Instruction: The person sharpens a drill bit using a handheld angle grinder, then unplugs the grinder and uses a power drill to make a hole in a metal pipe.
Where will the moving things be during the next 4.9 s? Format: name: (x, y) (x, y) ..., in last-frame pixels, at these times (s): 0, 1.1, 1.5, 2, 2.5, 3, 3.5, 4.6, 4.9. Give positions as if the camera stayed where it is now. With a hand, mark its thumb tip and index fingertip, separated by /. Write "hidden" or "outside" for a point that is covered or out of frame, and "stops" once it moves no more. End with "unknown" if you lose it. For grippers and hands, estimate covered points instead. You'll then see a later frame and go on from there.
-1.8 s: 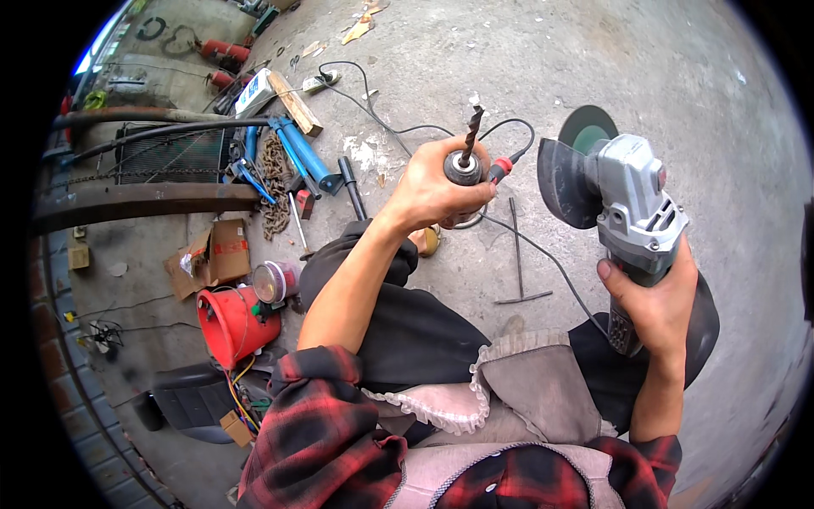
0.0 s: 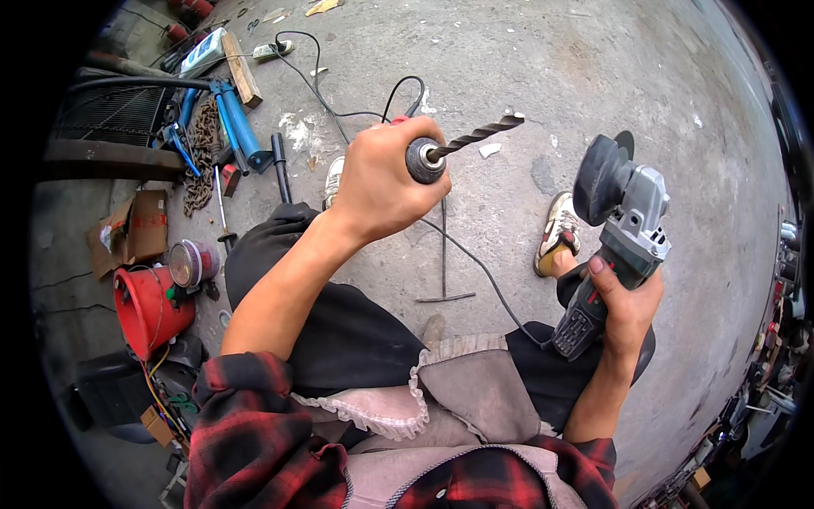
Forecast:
red power drill: (420, 155) (412, 186) (417, 194) (417, 194) (435, 154) (457, 170) (469, 166) stops
green and silver angle grinder: hidden (625, 241) (623, 243) (622, 244) (628, 249) (666, 295) (664, 283) (589, 214) (559, 225)
left hand: (443, 169)/(434, 153) (436, 192)/(428, 178) (447, 207)/(434, 189) (449, 206)/(435, 189) (458, 162)/(448, 152) (496, 187)/(495, 181) (543, 228)/(537, 208) (541, 323)/(549, 286) (559, 327)/(550, 287)

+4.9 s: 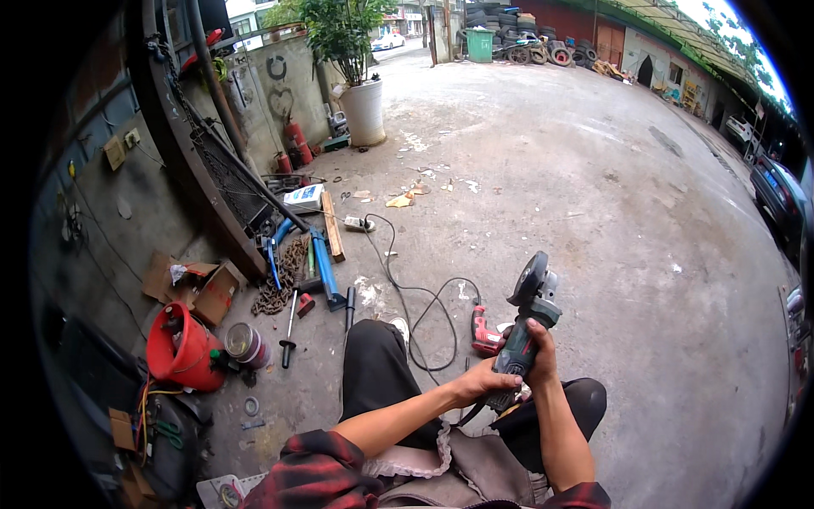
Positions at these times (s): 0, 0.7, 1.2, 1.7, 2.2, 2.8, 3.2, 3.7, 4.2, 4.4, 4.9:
green and silver angle grinder: (524, 333) (452, 242) (449, 241) (452, 251) stops
white power strip: (359, 223) (359, 223) (359, 223) (359, 223) (359, 223) (359, 223) (362, 226) (361, 256) (360, 262) stops
left hand: (522, 377)/(521, 368) (446, 270)/(438, 274) (447, 266)/(438, 269) (451, 275)/(437, 273) (453, 278)/(434, 278) (370, 207)/(357, 210) (361, 229)/(364, 226) (366, 260)/(370, 264) (364, 245)/(359, 248) (350, 253)/(348, 249) (367, 259)/(360, 270)
right hand: (532, 319)/(515, 326) (503, 308)/(508, 312) (531, 312)/(536, 307) (538, 316)/(542, 315) (534, 317)/(540, 318) (526, 299)/(532, 304) (517, 293)/(521, 298) (523, 309)/(530, 312) (522, 316)/(530, 318) (519, 317)/(528, 322) (520, 330)/(527, 331)

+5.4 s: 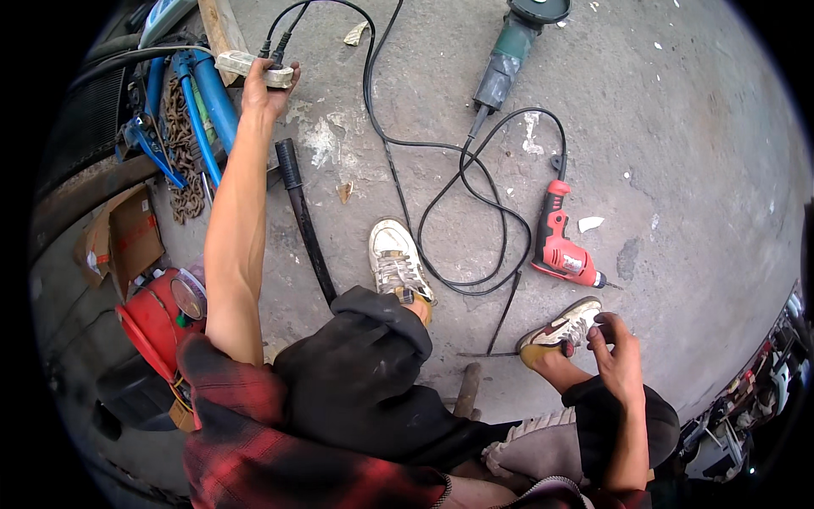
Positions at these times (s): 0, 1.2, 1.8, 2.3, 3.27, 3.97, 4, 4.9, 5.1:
white power strip: (254, 69) (108, 226) (124, 239) (118, 248) (176, 150) (258, 102) (269, 97) (256, 107) (256, 107)
left hand: (269, 61)/(274, 62) (107, 213)/(123, 183) (152, 217)/(159, 205) (152, 226)/(158, 208) (187, 124)/(206, 120) (273, 101)/(275, 109) (284, 104)/(285, 111) (459, 202)/(444, 196) (478, 124)/(472, 148)
right hand: (594, 328)/(598, 318) (493, 296)/(497, 290) (431, 258)/(445, 229) (154, 203)/(162, 187) (788, 323)/(780, 321) (668, 496)/(656, 500) (665, 498)/(654, 501) unknown

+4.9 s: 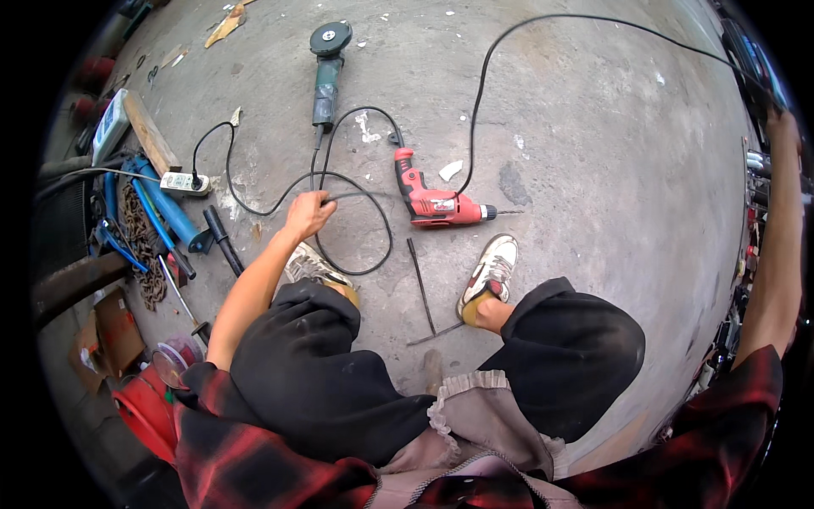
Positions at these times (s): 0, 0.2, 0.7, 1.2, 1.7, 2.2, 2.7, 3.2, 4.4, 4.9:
red power drill: (436, 205) (436, 205) (449, 204) (462, 218) (475, 251) outside outside outside hidden hidden
left hand: (334, 204)/(324, 205) (307, 134)/(312, 152) (326, 221)/(323, 223) (280, 273)/(283, 270) (208, 482)/(205, 468) (272, 480)/(299, 444) outside outside (215, 417)/(222, 403) outside
right hand: (770, 97)/(765, 100) (674, 142)/(670, 144) (398, 199)/(413, 175) (426, 200)/(444, 178) (501, 103)/(505, 109) outside outside outside unknown

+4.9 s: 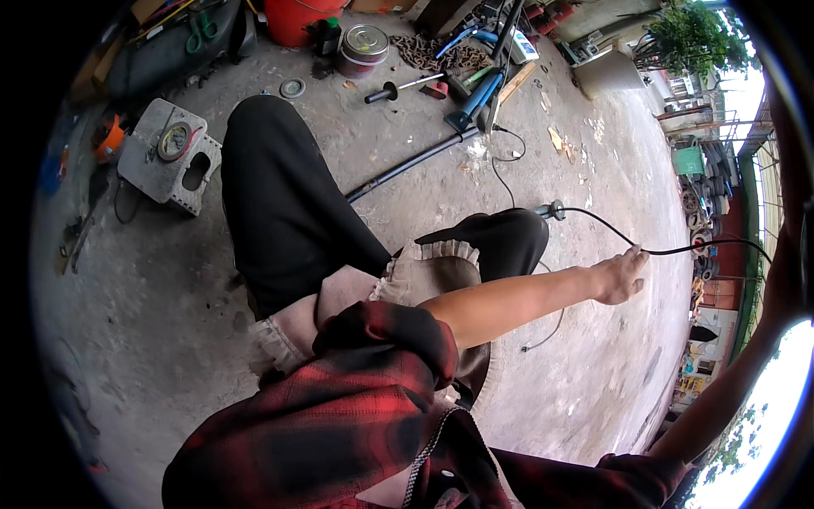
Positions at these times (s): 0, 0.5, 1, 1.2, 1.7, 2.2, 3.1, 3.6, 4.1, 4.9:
red power drill: (701, 233) (571, 153) (437, 172) (430, 197) (421, 210) (418, 210) (413, 209) stops
left hand: (642, 281)/(643, 253) (519, 251)/(517, 265) (385, 222)/(390, 233) (385, 202)/(403, 214) (399, 191)/(412, 198) (404, 189)/(410, 195) (404, 186)/(407, 193) (403, 187)/(405, 193) (405, 190)/(407, 195) (401, 187)/(400, 192)
right hand: (775, 245)/(793, 228) (582, 197)/(584, 201) (468, 182)/(463, 164) (465, 216)/(456, 189) (452, 230)/(442, 197) (444, 222)/(439, 199) (443, 216)/(436, 200) stops

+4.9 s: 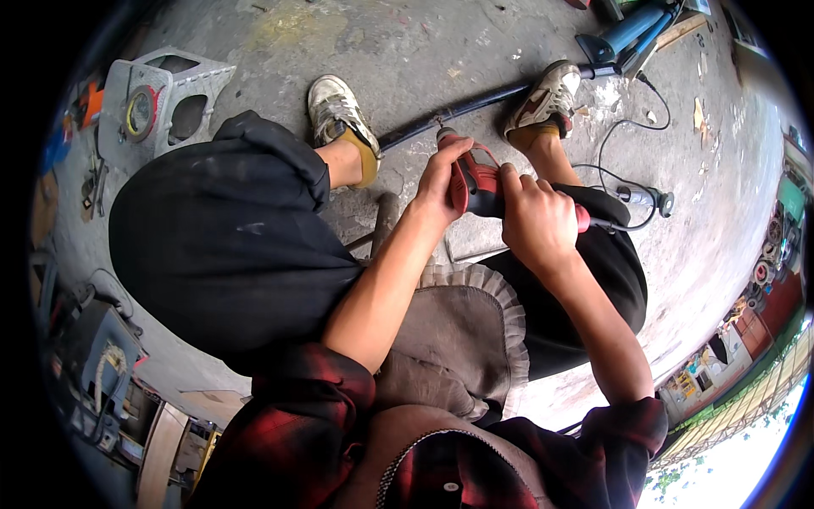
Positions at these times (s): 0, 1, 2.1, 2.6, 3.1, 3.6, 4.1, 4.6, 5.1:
red power drill: (474, 182) (477, 186) (475, 187) (480, 183) (473, 175) (472, 169) stops
left hand: (468, 139)/(465, 143) (477, 145)/(473, 148) (476, 145)/(469, 147) (477, 141)/(472, 145) (492, 157)/(488, 167) (483, 148)/(486, 164) (485, 148)/(490, 176) (490, 139)/(489, 173) (488, 137)/(491, 169)
right hand: (515, 202)/(513, 181) (514, 213)/(511, 182) (512, 214)/(510, 184) (517, 207)/(516, 187) (506, 213)/(510, 197) (503, 214)/(507, 187) (487, 221)/(503, 189) (489, 222)/(511, 181) (490, 221)/(510, 180)

